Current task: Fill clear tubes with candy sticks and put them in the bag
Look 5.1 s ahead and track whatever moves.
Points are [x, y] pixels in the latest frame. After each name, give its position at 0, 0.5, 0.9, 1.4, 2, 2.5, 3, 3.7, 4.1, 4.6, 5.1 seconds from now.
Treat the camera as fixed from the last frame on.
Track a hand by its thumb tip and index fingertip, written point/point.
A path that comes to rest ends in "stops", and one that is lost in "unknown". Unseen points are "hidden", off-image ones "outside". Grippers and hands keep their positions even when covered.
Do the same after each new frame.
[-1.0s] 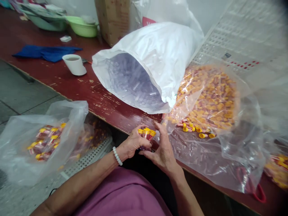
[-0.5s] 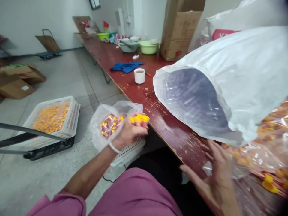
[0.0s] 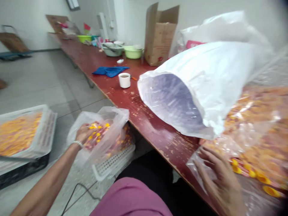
bunch of clear tubes: hidden hidden hidden hidden [160, 120] [165, 131] [171, 132] [163, 137] [162, 130] [160, 131] [168, 135]
left hand: [100, 128]/[92, 126] [156, 115]/[165, 114] [164, 117]/[169, 119] [155, 113]/[157, 109] [165, 123]/[164, 118] [169, 128]/[171, 126] [172, 136]/[175, 125] [170, 143]/[172, 133] [168, 135]/[168, 126] [167, 133]/[165, 126] [174, 142]/[174, 129]
right hand: [199, 163]/[201, 151] [194, 129]/[185, 122] [182, 119]/[177, 117] [179, 122]/[175, 117] [175, 121]/[171, 118] [172, 135]/[167, 123] [171, 135]/[177, 122] [166, 134]/[169, 123] [180, 125]/[174, 122] [179, 129]/[180, 123] [174, 145]/[178, 141]

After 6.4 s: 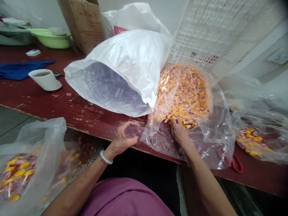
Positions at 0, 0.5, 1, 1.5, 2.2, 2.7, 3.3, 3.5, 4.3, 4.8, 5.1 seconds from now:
bunch of clear tubes: [131, 131] [137, 138] [139, 141] [134, 138] [141, 141] [140, 143] [134, 139] [137, 141] [145, 151] [142, 149] [135, 142]
candy stick with yellow cap: hidden [157, 127] [144, 139] [138, 136] hidden hidden [140, 135] [143, 137] hidden hidden hidden
candy stick with yellow cap: hidden hidden hidden hidden [147, 140] [143, 141] [137, 139] [140, 142] [148, 153] [144, 149] [139, 143]
candy stick with yellow cap: hidden hidden hidden hidden hidden hidden hidden hidden [152, 139] [143, 142] [136, 136]
left hand: [139, 138]/[139, 127] [145, 147]/[146, 136] [147, 151]/[149, 144] [141, 146]/[140, 138] [144, 149]/[148, 139] [146, 153]/[148, 144] [139, 146]/[140, 137] [141, 148]/[142, 139] [146, 161]/[150, 152] [148, 163]/[152, 150] [141, 152]/[142, 144]
right hand: [172, 124]/[169, 120] [159, 130]/[161, 127] [141, 151]/[143, 137] [170, 122]/[166, 118] [156, 145]/[150, 131] [139, 155]/[141, 140] [165, 120]/[164, 118] [169, 121]/[167, 119] [155, 141]/[154, 139] [150, 161]/[142, 144] [160, 126]/[159, 124]

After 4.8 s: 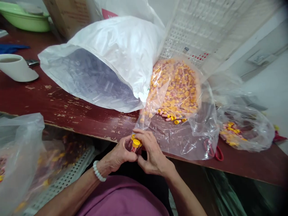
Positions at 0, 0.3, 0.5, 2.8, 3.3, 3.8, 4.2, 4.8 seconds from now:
bunch of clear tubes: [133, 145] [127, 138] [132, 140] outside hidden hidden hidden hidden
candy stick with yellow cap: [135, 145] [130, 139] [136, 142] hidden hidden hidden hidden hidden
candy stick with yellow cap: [134, 137] [127, 132] [132, 136] hidden hidden hidden hidden hidden
left hand: [139, 159]/[143, 145] [133, 148]/[133, 140] [131, 148]/[133, 142] outside [39, 118]/[37, 111] [99, 105]/[94, 101] [92, 119]/[91, 112] [96, 121]/[91, 106]
right hand: [141, 157]/[133, 140] [152, 122]/[151, 119] [151, 114]/[152, 113] unknown

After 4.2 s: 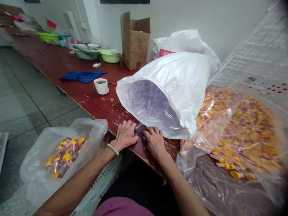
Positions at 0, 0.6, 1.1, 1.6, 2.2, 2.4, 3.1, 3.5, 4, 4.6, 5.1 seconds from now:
bunch of clear tubes: [140, 128] [141, 131] [142, 133] [135, 126] [133, 127] [135, 127] [146, 135] [146, 141] [146, 144] [136, 134] [139, 138]
left hand: [136, 134]/[136, 127] [138, 137]/[137, 122] [136, 127]/[138, 122] [139, 128]/[140, 123] [135, 129]/[135, 122] [137, 131]/[140, 126] [141, 133]/[145, 136] [148, 147]/[151, 136] [149, 154]/[154, 139] [141, 136]/[142, 130] [147, 140]/[144, 134]
right hand: [147, 136]/[143, 132] [155, 140]/[149, 134] [156, 144]/[156, 138] [154, 145]/[154, 135] [152, 145]/[151, 136] [153, 145]/[152, 137] [155, 146]/[155, 138] [150, 148]/[153, 140] [149, 150]/[150, 144] [164, 132]/[163, 128] [158, 144]/[158, 141]

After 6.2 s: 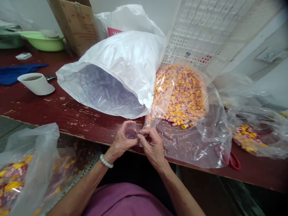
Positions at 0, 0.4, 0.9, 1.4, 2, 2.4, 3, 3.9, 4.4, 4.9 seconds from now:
bunch of clear tubes: [130, 131] [131, 133] [127, 134] [129, 135] [131, 137] [134, 143] [129, 139] [137, 142] [137, 143] [131, 141]
candy stick with yellow cap: hidden hidden hidden [168, 123] [158, 127] [140, 139] [135, 136] [143, 138] [139, 136] [135, 134]
candy stick with yellow cap: hidden hidden hidden hidden hidden hidden [165, 122] [140, 143] [139, 142] [131, 138]
left hand: [142, 139]/[135, 124] [141, 145]/[136, 127] [138, 141]/[134, 129] [137, 143]/[136, 131] [138, 144]/[138, 132] [136, 149]/[141, 140] [138, 148]/[136, 138] [142, 151]/[144, 139] [143, 151]/[143, 141] [140, 145]/[136, 136]
right hand: [140, 136]/[139, 135] [135, 138]/[137, 138] [171, 125]/[168, 122] [176, 128]/[173, 125] [163, 128]/[162, 126] [151, 138]/[145, 137] [166, 122]/[163, 119] [146, 148]/[145, 133] [136, 156]/[138, 137] [159, 117]/[158, 115]

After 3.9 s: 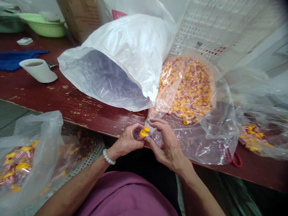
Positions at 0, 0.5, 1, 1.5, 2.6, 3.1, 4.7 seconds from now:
bunch of clear tubes: [139, 134] [139, 135] [133, 132] [138, 137] [136, 144] [128, 135] [138, 137]
candy stick with yellow cap: [146, 130] [142, 128] [138, 126] [146, 132] [142, 137] [132, 129] hidden
candy stick with yellow cap: [142, 135] [141, 134] [134, 130] [142, 138] [136, 137] [127, 130] hidden
candy stick with yellow cap: hidden hidden hidden [161, 122] [138, 131] [127, 124] hidden
left hand: [144, 143]/[146, 131] [145, 143]/[145, 133] [142, 137]/[138, 128] [143, 145]/[144, 134] [141, 147]/[145, 143] [135, 139]/[138, 130] unknown
right hand: [149, 140]/[149, 125] [138, 147]/[141, 129] [163, 111]/[161, 108] [164, 123]/[165, 121] [139, 153]/[142, 130] [163, 126]/[162, 121] [147, 143]/[136, 138]

